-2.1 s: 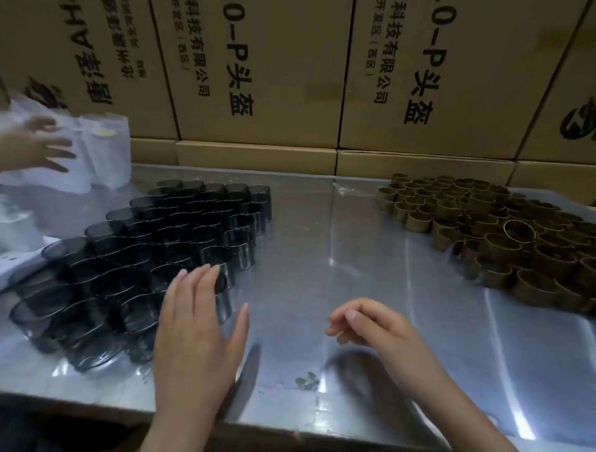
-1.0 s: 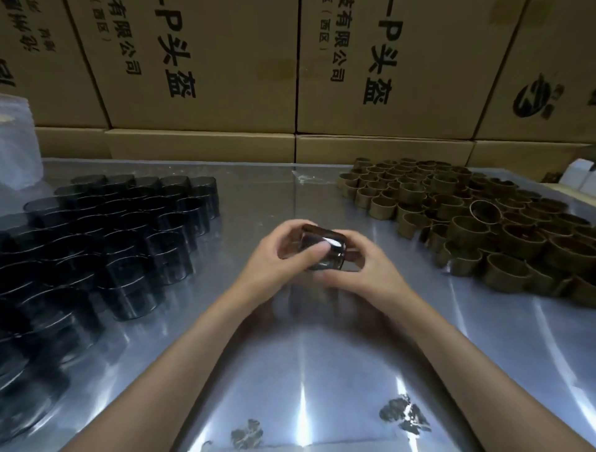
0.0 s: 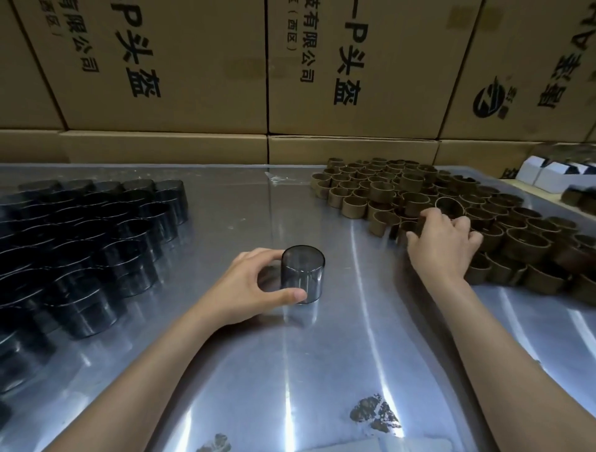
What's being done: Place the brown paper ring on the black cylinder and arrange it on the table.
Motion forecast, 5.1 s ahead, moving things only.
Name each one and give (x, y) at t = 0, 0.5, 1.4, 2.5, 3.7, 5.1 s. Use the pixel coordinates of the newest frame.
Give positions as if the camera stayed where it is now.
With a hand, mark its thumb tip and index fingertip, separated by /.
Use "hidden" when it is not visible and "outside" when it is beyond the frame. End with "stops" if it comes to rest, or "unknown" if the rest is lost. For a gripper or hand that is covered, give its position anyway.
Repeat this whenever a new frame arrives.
brown paper ring: (434, 226) (315, 242) (303, 250) (300, 251) (298, 265) (298, 272)
left hand: (304, 294)/(300, 256) (316, 259)/(302, 207) (299, 253)/(309, 241) (281, 234)/(290, 234) (278, 247)/(314, 243) (295, 232)/(297, 266)
right hand: (413, 228)/(427, 211) (323, 235)/(310, 223) (312, 232)/(298, 231) (313, 234)/(299, 234) (331, 249)/(291, 249) (319, 221)/(311, 264)

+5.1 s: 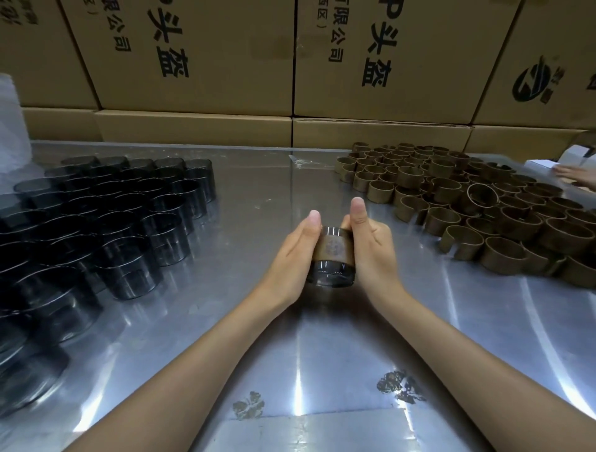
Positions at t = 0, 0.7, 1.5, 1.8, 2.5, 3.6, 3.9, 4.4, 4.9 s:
smoky black glass cylinder: (332, 258) (266, 195) (249, 176) stops
smoky black glass cylinder: (23, 368) (23, 368) (23, 368) (23, 368) (23, 368) (308, 245) (319, 225) (323, 249) (323, 250)
brown paper ring: (332, 247) (266, 196) (249, 177) stops
left hand: (327, 210)/(327, 244) (278, 202)/(253, 177) (261, 182)/(226, 160) (284, 218)/(267, 186) (87, 346)/(35, 306) (327, 258)/(297, 201) (313, 221)/(314, 226) (310, 270)/(322, 239) (312, 267)/(313, 229)
right hand: (351, 200)/(342, 242) (315, 216)/(312, 219) (313, 218)/(308, 223) (316, 219)/(311, 221) (308, 264)/(302, 266) (299, 271)/(308, 233) (308, 244)/(321, 213) (302, 254)/(318, 214) (412, 239)/(408, 222)

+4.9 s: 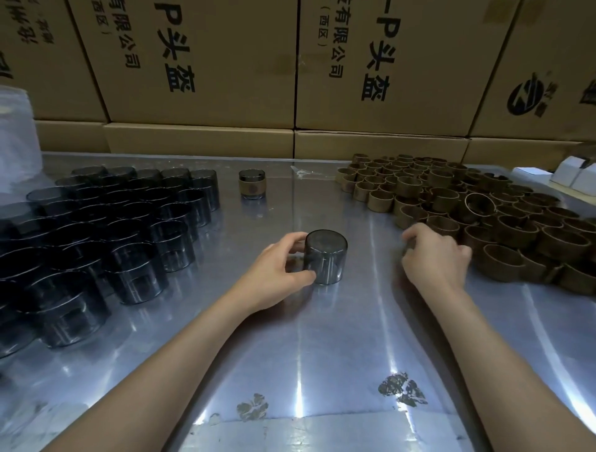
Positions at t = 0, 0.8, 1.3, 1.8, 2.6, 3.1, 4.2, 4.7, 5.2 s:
smoky black glass cylinder: (325, 256) (326, 255) (325, 255) (327, 257) (330, 246) (319, 241) (323, 240) (328, 237) (323, 278)
brown paper ring: (456, 250) (327, 222) (326, 232) (329, 229) (330, 221) (325, 222) (323, 243) (328, 239) (322, 260)
left hand: (314, 273)/(315, 236) (312, 223)/(321, 233) (314, 233)/(318, 226) (313, 224)/(329, 224) (304, 213)/(326, 221) (310, 211)/(318, 220) (296, 226)/(330, 237) (312, 221)/(333, 232) (301, 215)/(328, 253)
right hand: (411, 246)/(407, 230) (315, 248)/(314, 216) (339, 227)/(321, 217) (335, 226)/(328, 225) (346, 210)/(324, 220) (337, 225)/(312, 236) (358, 230)/(312, 226) (352, 211)/(310, 224) (324, 225)/(312, 254)

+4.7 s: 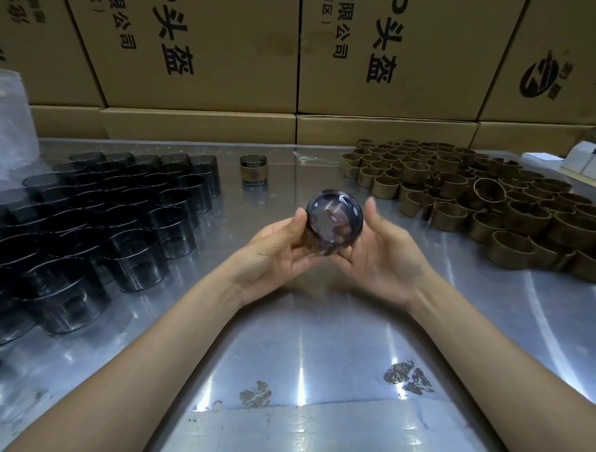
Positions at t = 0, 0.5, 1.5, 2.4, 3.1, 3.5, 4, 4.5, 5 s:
smoky black glass cylinder: (333, 222) (328, 265) (293, 188) (281, 171) (274, 170) stops
smoky black glass cylinder: (137, 260) (137, 260) (137, 260) (137, 260) (137, 260) (137, 260) (201, 259) (302, 230) (336, 216)
brown paper ring: (333, 225) (327, 247) (294, 192) (282, 174) (274, 174) stops
left hand: (317, 206)/(338, 217) (304, 201)/(332, 239) (299, 197)/(292, 184) (285, 174)/(276, 161) (319, 216)/(318, 209) (260, 242)/(231, 216) (310, 251)/(275, 227) (371, 244)/(354, 224) (332, 240)/(332, 192)
right hand: (358, 195)/(313, 210) (328, 211)/(316, 240) (316, 229)/(325, 224) (317, 231)/(322, 226) (323, 222)/(324, 227) (325, 220)/(323, 230) (326, 226)/(321, 227) (311, 254)/(307, 241) (332, 225)/(346, 189)

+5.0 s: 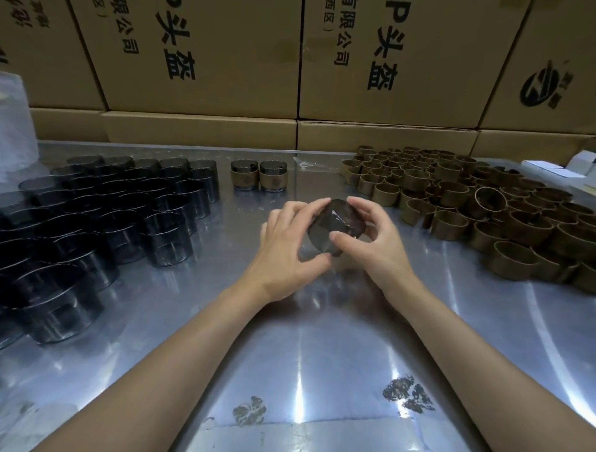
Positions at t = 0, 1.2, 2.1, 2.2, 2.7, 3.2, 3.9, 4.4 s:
smoky black glass cylinder: (335, 226) (336, 247) (338, 245) (338, 247) (337, 246) (345, 241) stops
brown paper ring: (449, 225) (446, 222) (339, 223) (340, 224) (340, 222) (346, 210) (345, 206) (342, 221)
left hand: (331, 249)/(332, 200) (352, 268)/(322, 207) (316, 211)/(335, 218) (323, 215)/(339, 218) (326, 219)/(342, 211) (347, 204)/(345, 212) (320, 204)/(340, 206) (323, 218)/(336, 214)
right hand: (331, 234)/(346, 197) (433, 222)/(442, 217) (325, 244)/(338, 199) (333, 233)/(339, 206) (348, 216)/(335, 217) (350, 211)/(343, 213) (358, 207)/(346, 204) (352, 217)/(353, 197)

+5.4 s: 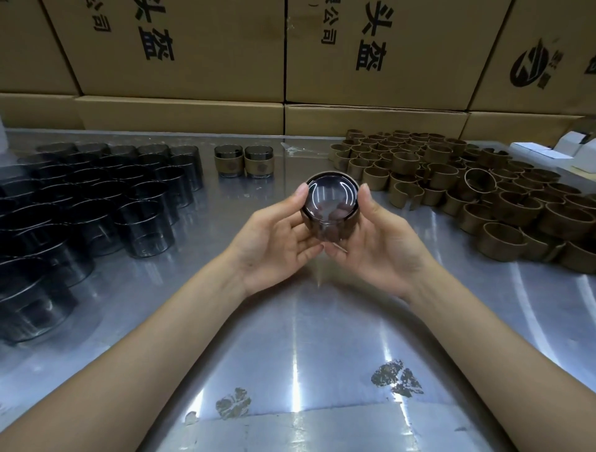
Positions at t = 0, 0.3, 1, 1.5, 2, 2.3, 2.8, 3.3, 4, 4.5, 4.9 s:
smoky black glass cylinder: (331, 206) (335, 205) (336, 251) (326, 237) (302, 190) (298, 168) (287, 160) stops
smoky black glass cylinder: (145, 228) (145, 228) (145, 228) (145, 228) (145, 228) (145, 228) (145, 228) (145, 228) (140, 223) (303, 228) (312, 216)
brown paper ring: (331, 201) (335, 211) (335, 234) (326, 228) (302, 193) (298, 170) (287, 163) stops
left hand: (314, 187)/(336, 208) (311, 201)/(344, 205) (307, 186)/(334, 240) (307, 174)/(315, 232) (247, 170)/(249, 164) (247, 172)/(236, 150) (250, 173)/(245, 146) (243, 179)/(246, 162) (189, 220)/(177, 188) (295, 225)/(328, 201) (282, 207)/(299, 194)
right hand: (364, 185)/(318, 190) (371, 183)/(320, 188) (352, 184)/(336, 229) (345, 183)/(325, 226) (293, 192)/(321, 173) (292, 168)/(318, 158) (286, 167)/(309, 149) (301, 187)/(306, 176) (313, 237)/(308, 229) (285, 262)/(300, 222) (297, 229)/(316, 193)

